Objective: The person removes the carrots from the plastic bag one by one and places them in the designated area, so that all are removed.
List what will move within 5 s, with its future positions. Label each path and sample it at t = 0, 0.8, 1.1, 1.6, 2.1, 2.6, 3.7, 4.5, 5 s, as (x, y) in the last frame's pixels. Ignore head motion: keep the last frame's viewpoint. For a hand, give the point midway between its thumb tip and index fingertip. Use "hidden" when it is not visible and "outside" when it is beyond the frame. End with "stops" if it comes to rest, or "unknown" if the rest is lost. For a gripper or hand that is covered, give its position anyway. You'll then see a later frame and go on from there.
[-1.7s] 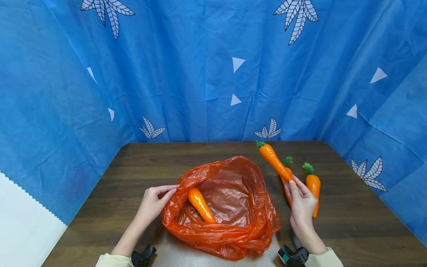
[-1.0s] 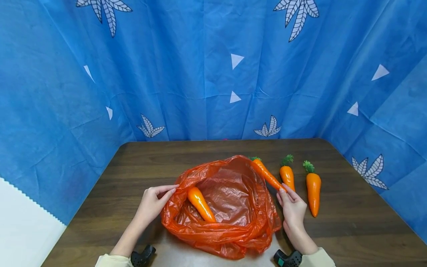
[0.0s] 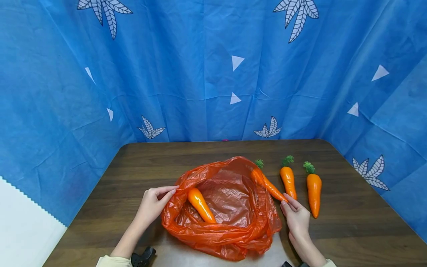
right hand: (285, 200) (287, 203) (288, 201) (278, 183) (250, 178) (214, 195) (198, 208) (202, 205) (203, 204)

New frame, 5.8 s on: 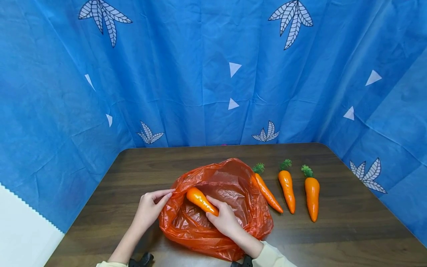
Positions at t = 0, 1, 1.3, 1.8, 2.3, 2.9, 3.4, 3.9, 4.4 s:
thick orange toy carrot: (202, 202) (211, 204) (213, 205) (215, 205) (214, 207) (216, 205) (230, 184) (263, 165) (307, 164)
right hand: (205, 206) (214, 209) (216, 210) (219, 210) (219, 213) (220, 210) (236, 190) (269, 172) (312, 168)

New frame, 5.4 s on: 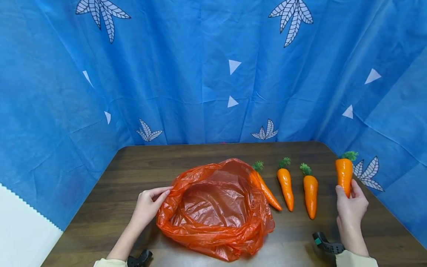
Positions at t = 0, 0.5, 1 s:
thick orange toy carrot: (344, 177) (344, 192) (336, 195)
right hand: (352, 184) (351, 198) (344, 202)

